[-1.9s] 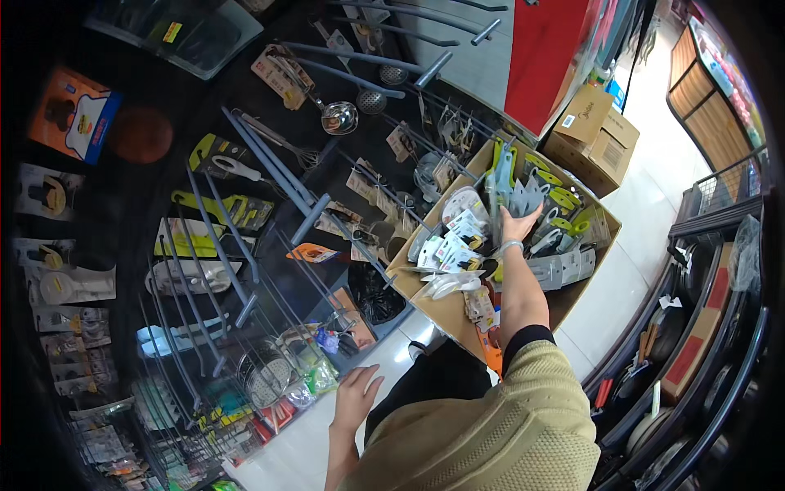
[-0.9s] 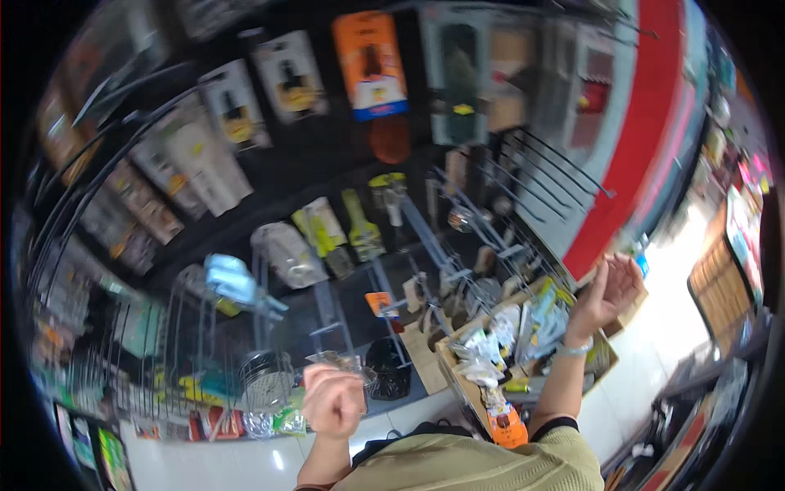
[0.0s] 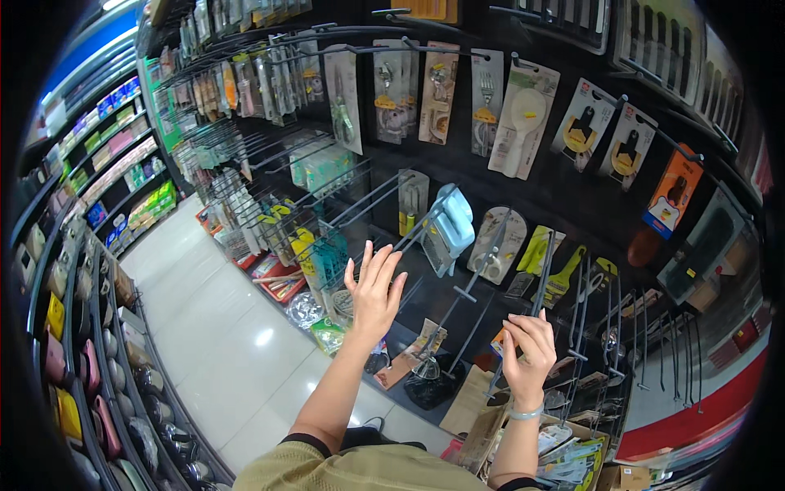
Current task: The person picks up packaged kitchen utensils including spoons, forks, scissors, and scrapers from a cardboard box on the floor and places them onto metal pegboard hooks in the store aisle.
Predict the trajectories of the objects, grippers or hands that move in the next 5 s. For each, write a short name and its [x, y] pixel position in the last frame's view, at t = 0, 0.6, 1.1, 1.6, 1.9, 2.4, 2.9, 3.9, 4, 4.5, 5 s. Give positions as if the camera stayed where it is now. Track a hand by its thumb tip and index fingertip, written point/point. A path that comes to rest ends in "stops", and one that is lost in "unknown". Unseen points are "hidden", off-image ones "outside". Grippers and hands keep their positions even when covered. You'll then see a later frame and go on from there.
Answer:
bunch of blue-carded metal forks: [290, 74] [290, 74] [290, 74] [308, 68] [304, 69] [249, 80] [209, 180] outside outside outside [534, 483]
left hand: [403, 278]/[398, 256] [391, 299]/[382, 263] [280, 269]/[280, 257] [228, 285]/[229, 282] [235, 282]/[236, 279] [257, 285]/[256, 281] [233, 278]/[230, 250] [448, 450]/[473, 427] [451, 447]/[466, 432] [428, 435]/[437, 426] [411, 434]/[420, 425]
right hand: [511, 331]/[509, 324] [527, 328]/[553, 300] [282, 140]/[310, 109] [285, 86]/[333, 57] [287, 85]/[319, 66] [236, 96]/[265, 74] [212, 230]/[233, 184] [537, 489]/outside [553, 490]/outside [527, 479]/outside [526, 475]/[533, 487]

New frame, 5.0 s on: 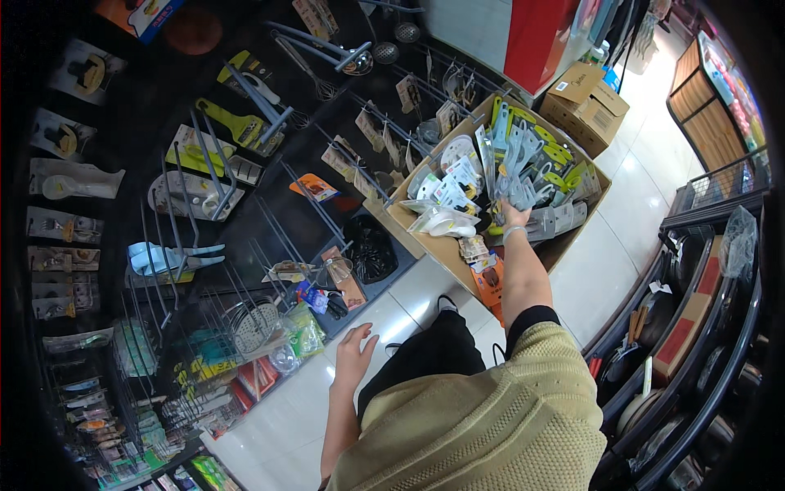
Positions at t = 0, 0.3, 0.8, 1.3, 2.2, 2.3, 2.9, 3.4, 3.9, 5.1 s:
bunch of blue-carded metal forks: [515, 194] [531, 199] [531, 199] hidden hidden hidden hidden hidden hidden hidden
bunch of blue-carded metal spoons: [63, 303] [63, 303] [63, 303] [63, 303] [66, 283] [67, 280] [69, 339] [89, 404] [104, 431] [544, 200]
left hand: [376, 339]/[369, 326] [385, 333]/[379, 320] [363, 334]/[355, 321] [293, 378]/[290, 370] [286, 407]/[285, 403] [285, 406]/[284, 402] [285, 399]/[284, 395] [294, 401]/[293, 395] [305, 391]/[303, 384] [355, 294]/[378, 292]
right hand: [501, 198]/[523, 194] [520, 203]/[531, 204] [468, 171]/[466, 165] [200, 455]/[172, 427] [63, 301]/[57, 256] [62, 297]/[59, 257] [67, 355]/[54, 324] [77, 414]/[64, 385] [96, 449]/[80, 425] [533, 194]/[548, 192]

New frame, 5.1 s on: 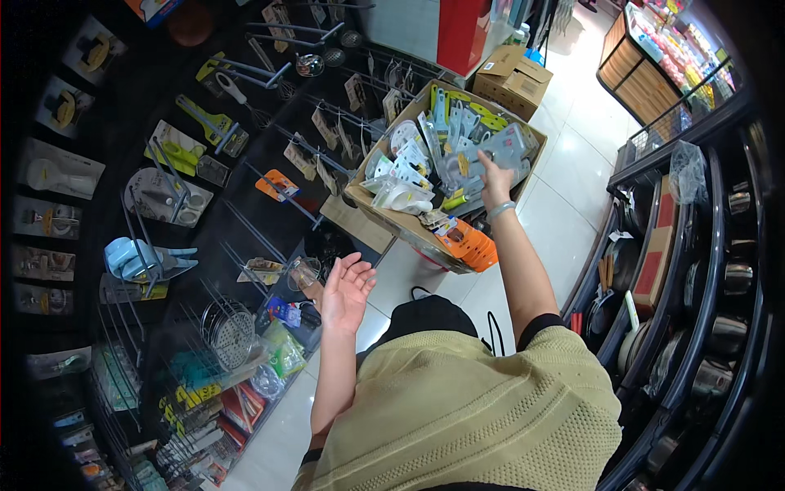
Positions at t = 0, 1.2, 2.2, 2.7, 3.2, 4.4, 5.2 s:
left hand: [334, 261]/[356, 257] [311, 321]/[320, 312] [304, 468]/[296, 457] outside [268, 486]/[265, 482] outside outside
right hand: [477, 155]/[491, 152] [439, 177]/[443, 174] [311, 486]/[306, 486] [295, 487]/[293, 490] outside unknown

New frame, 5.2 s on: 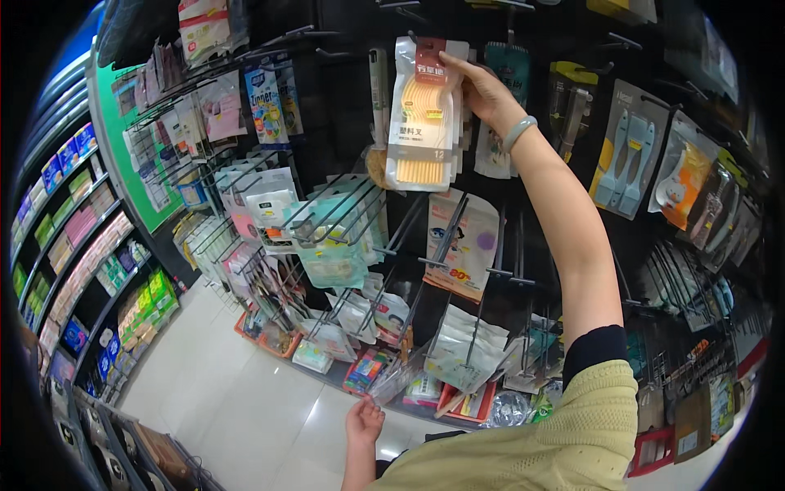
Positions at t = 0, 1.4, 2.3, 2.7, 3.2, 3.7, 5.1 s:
bunch of yellow plastic fork packs: [423, 115] [630, 471] hidden hidden hidden hidden hidden
left hand: [363, 401]/[366, 401] [503, 445]/[514, 451] outside unknown
right hand: [445, 60]/[442, 56] [670, 447]/[669, 443] unknown

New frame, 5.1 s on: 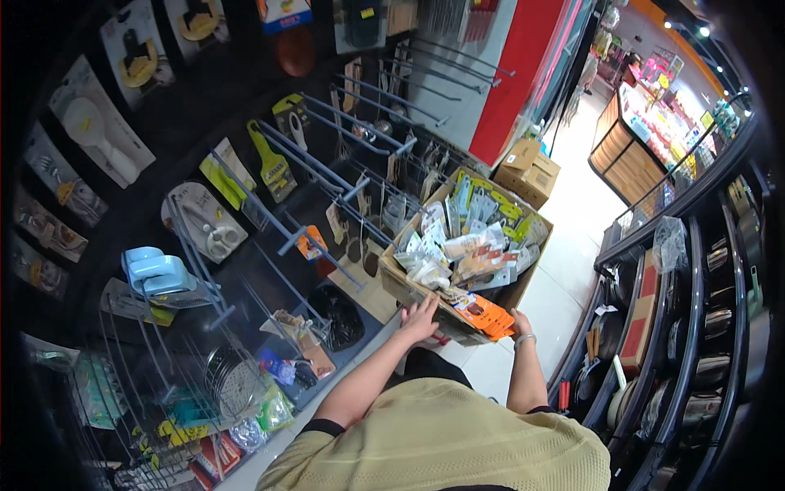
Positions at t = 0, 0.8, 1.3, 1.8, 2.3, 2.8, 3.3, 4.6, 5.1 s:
carded white rice paddle: [429, 273] [429, 273] [429, 273] [429, 273] [429, 273] [430, 269] [445, 256] [188, 276] [71, 275]
left hand: [434, 328]/[438, 295] [419, 323]/[431, 296] [416, 324]/[430, 297] [416, 331]/[431, 302] [400, 276]/[388, 262] [422, 273]/[421, 272] [431, 247]/[428, 247] [316, 368]/[243, 373] [190, 354]/[149, 364]
right hand: [511, 307]/[505, 309] [506, 306]/[501, 313] [503, 309]/[501, 314] [505, 314]/[503, 319] [499, 309]/[497, 316] [507, 313]/[505, 319] [516, 314]/[519, 319] [372, 305]/[339, 261] [377, 355]/[348, 338]

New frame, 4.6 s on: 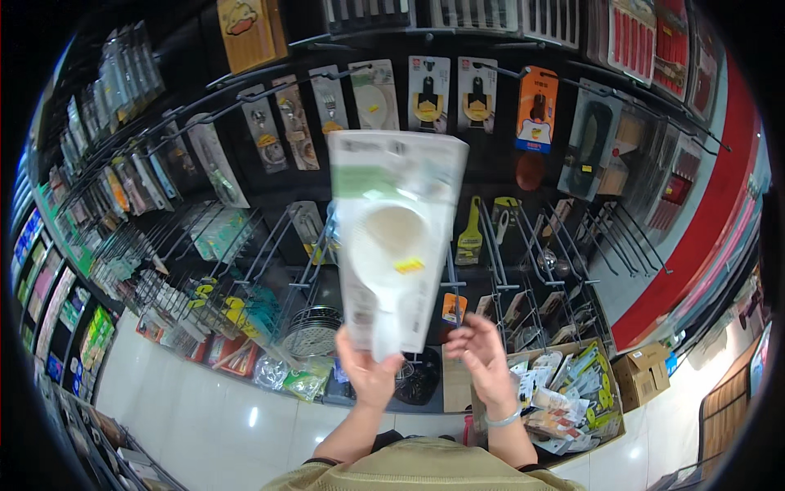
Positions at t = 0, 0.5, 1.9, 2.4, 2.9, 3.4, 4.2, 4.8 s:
carded white rice paddle: [392, 245] [336, 182] [379, 123] stops
carded white rice paddle: hidden hidden [510, 390] [506, 387] [566, 362] [527, 347] [317, 194] [320, 184]
left hand: [400, 354]/[356, 319] [354, 276]/[322, 258] [359, 182]/[365, 175] [423, 333]/[430, 321] [497, 401]/[500, 349] [465, 419]/[443, 342] [331, 313]/[295, 280] [330, 298]/[295, 268]
right hand: [463, 355]/[468, 318] [433, 392]/[428, 368] [559, 386]/[562, 383] [509, 383]/[514, 381] [610, 374]/[607, 369] [598, 335]/[596, 320] [445, 353]/[434, 339] [457, 361]/[448, 351]

